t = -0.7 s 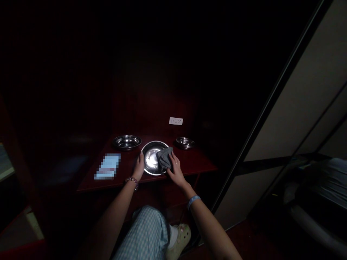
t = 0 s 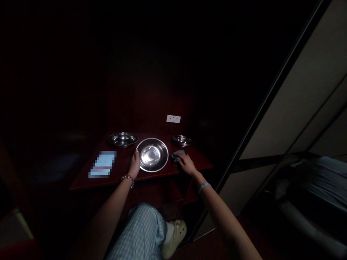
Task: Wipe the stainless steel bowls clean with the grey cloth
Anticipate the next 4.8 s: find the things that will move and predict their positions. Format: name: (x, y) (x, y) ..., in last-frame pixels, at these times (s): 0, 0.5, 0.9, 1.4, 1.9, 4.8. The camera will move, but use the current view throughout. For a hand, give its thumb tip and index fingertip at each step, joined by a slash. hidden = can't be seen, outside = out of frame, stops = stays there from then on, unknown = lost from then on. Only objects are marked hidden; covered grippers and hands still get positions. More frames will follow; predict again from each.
right hand: (177, 161)/(176, 155) (173, 163)/(174, 160) (169, 160)/(175, 161) (176, 162)/(178, 160) (178, 156)/(179, 156) (177, 156)/(173, 156)

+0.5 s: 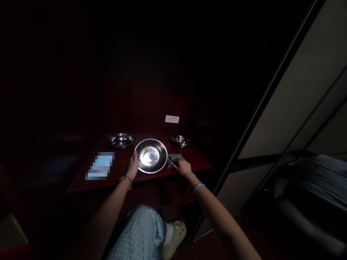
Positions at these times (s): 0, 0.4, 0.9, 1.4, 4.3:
right hand: (172, 163)/(173, 160) (168, 160)/(174, 161) (174, 162)/(177, 160) (177, 156)/(178, 156) (175, 156)/(171, 156)

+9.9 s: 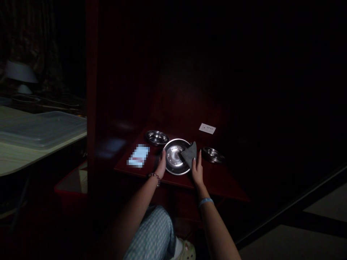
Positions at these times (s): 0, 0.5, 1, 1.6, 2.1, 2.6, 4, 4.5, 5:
large stainless steel bowl: (178, 157) (178, 158) (180, 159) (179, 158) (185, 155) (183, 153) stops
grey cloth: (189, 154) (189, 157) (190, 159) (190, 159) (195, 159) (192, 160) stops
left hand: (164, 148)/(167, 147) (172, 150)/(171, 149) (172, 150)/(172, 150) (173, 153)/(171, 149) (180, 160)/(174, 151) (178, 161)/(176, 153) (173, 156)/(172, 149) stops
right hand: (194, 158)/(198, 150) (191, 158)/(189, 158) (193, 156)/(188, 158) (190, 159)/(186, 163) (194, 160)/(191, 162) (190, 158)/(187, 161) (186, 158)/(185, 161) unknown

